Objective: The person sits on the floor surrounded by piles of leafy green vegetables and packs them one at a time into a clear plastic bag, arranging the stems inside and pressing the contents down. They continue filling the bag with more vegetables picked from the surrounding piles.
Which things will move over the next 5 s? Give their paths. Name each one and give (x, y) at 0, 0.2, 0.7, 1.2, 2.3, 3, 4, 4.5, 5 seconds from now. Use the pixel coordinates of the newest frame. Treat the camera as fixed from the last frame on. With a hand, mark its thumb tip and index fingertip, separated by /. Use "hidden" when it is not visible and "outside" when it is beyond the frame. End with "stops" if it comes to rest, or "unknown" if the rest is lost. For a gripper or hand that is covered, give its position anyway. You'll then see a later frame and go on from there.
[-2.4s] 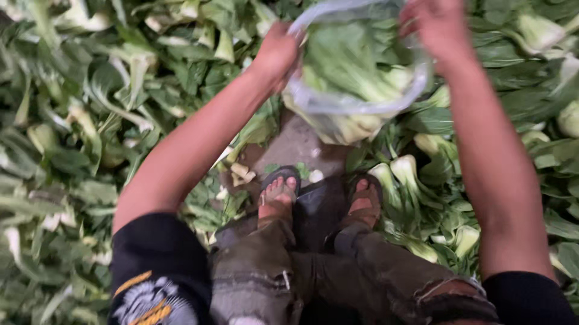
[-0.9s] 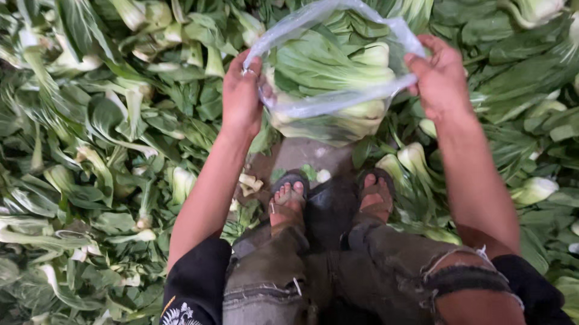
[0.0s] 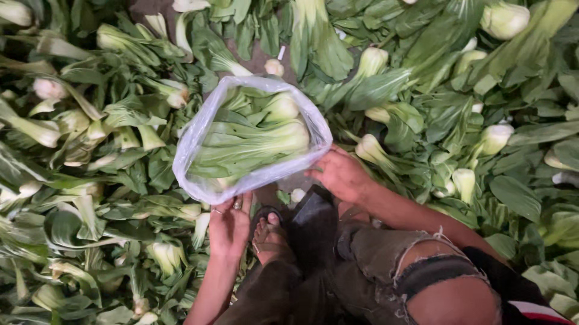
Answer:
clear plastic bag of bok choy: (253, 137) (251, 138) (252, 132) (237, 134) stops
left hand: (230, 199)/(222, 182) (226, 200)/(223, 184) (186, 120)/(171, 108) (178, 119)/(131, 102) (219, 207)/(220, 193) (253, 218)/(249, 192) (160, 227)/(157, 221) (175, 218)/(165, 211) (211, 146)/(157, 90)
right hand: (320, 154)/(314, 145) (332, 142)/(320, 144) (296, 88)/(299, 85) (241, 149)/(237, 117) (236, 170)/(242, 167) (256, 122)/(251, 124) unknown

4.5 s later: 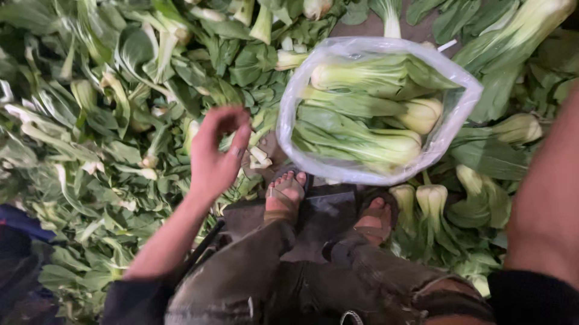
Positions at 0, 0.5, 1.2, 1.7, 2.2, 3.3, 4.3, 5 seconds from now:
clear plastic bag of bok choy: (375, 110) (375, 110) (373, 104) (375, 119) (371, 124) (377, 118) (372, 118) (369, 117)
slender pale green bok choy: hidden (578, 165) (348, 81) (339, 121) (334, 130) (328, 69) (397, 81) (392, 76)
left hand: (247, 131)/(244, 117) (321, 87)/outside (323, 45)/(324, 34) (319, 54)/(318, 48) (347, 60)/(347, 35) (345, 71)/(367, 20) (404, 94)/(419, 68) (392, 82)/(399, 66)

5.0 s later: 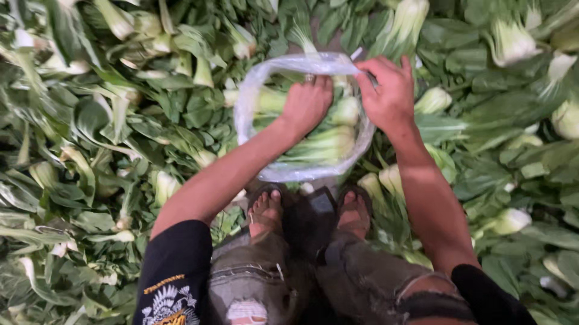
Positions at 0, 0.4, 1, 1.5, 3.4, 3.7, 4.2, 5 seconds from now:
clear plastic bag of bok choy: (305, 117) (303, 118) (306, 117) (306, 117) (306, 117) (308, 102) (312, 111) (307, 112)
large white-stemmed bok choy: hidden hidden hidden hidden hidden (293, 73) (291, 89) (293, 81)
left hand: (322, 92)/(323, 78) (345, 118)/(355, 90) (346, 107)/(354, 84) (255, 136)/(263, 120) (260, 86)/(237, 49) (277, 45)/(274, 39) (289, 58)/(293, 51) (259, 83)/(239, 53)
right hand: (357, 72)/(360, 67) (362, 69)/(365, 66) (388, 73)/(389, 61) (449, 52)/(442, 57) unknown

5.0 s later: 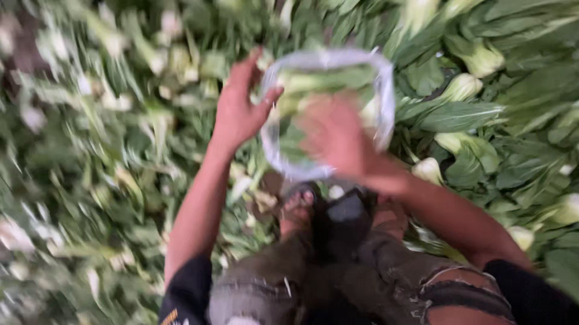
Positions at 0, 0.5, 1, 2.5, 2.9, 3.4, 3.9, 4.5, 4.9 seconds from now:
small bok choy with curled leaves: (461, 146) (461, 146) (461, 146) (461, 146) (461, 146) (461, 146) (460, 146) (431, 159) (431, 159)
left hand: (279, 91)/(258, 66) (270, 141)/(256, 117) (344, 149)/(338, 124) (292, 126)/(276, 137) (276, 111)/(264, 116) (362, 214)/(353, 208) (357, 204)/(347, 212) (344, 197)/(344, 202) (318, 203)/(320, 203)
right hand: (319, 139)/(318, 118) (394, 111)/(409, 87) (402, 121)/(417, 94) (453, 102)/(466, 81) (512, 82)/(522, 65) (428, 172)/(438, 170) (451, 157)/(472, 134) (443, 86)/(447, 92) (447, 2)/(472, 11)

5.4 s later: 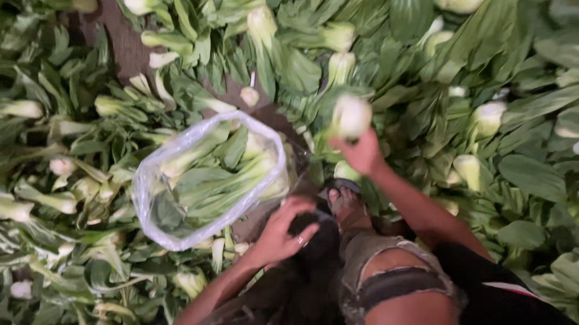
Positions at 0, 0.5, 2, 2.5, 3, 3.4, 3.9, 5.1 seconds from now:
bok choy with round white base: (349, 117) (296, 221) (252, 228) (239, 238) (245, 253) (250, 237) (250, 205) (295, 200)
bok choy with round cream base: hidden hidden hidden hidden hidden (352, 42) (294, 179) (299, 162)
short leafy bok choy: (333, 36) hidden (328, 38) (325, 57) (315, 70) stops
left hand: (318, 228)/(311, 205) (315, 241)/(298, 197) (283, 251)/(279, 220) (269, 251)/(256, 208) (271, 266)/(263, 224) (275, 251)/(267, 214) (292, 207)/(259, 184) (311, 207)/(268, 164)
right hand: (333, 139)/(338, 123) (340, 231)/(320, 199) (334, 44)/(344, 16) (341, 39)/(352, 34) unknown

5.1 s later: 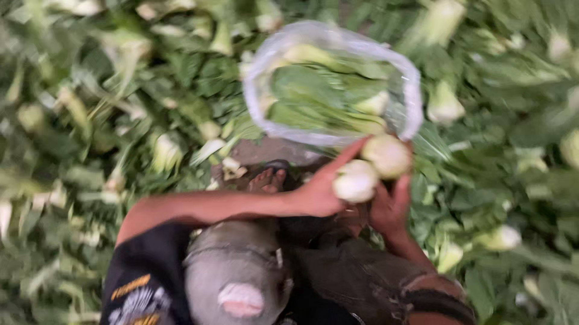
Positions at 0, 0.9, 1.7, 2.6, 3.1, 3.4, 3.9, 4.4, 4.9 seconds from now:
clear plastic bag of bok choy: (331, 86) (331, 86) (330, 89) (320, 92) (333, 89) (327, 95) (342, 92) (338, 93) (327, 114)
bok choy with round white base: (356, 181) (478, 94) (365, 74) (348, 112) (337, 120) (336, 125) (308, 123) hidden hidden
bok choy with round cream base: (386, 156) (477, 69) (364, 48) (343, 80) (342, 88) (341, 91) (316, 87) hidden hidden
left hand: (369, 198)/(370, 136) (308, 122)/(288, 125) (358, 131)/(366, 145) (353, 151)/(360, 145) (375, 163)/(376, 159) (367, 160)/(371, 162) (249, 54)/(259, 67) (313, 98)/(293, 65) (356, 71)/(344, 41)
right hand: (372, 181)/(395, 152) (460, 90)/outside (359, 103)/(375, 27) (356, 123)/(377, 60) (349, 133)/(354, 65) (348, 136)/(353, 72) (339, 120)/(333, 73) (324, 114)/(319, 82) (339, 115)/(332, 91)

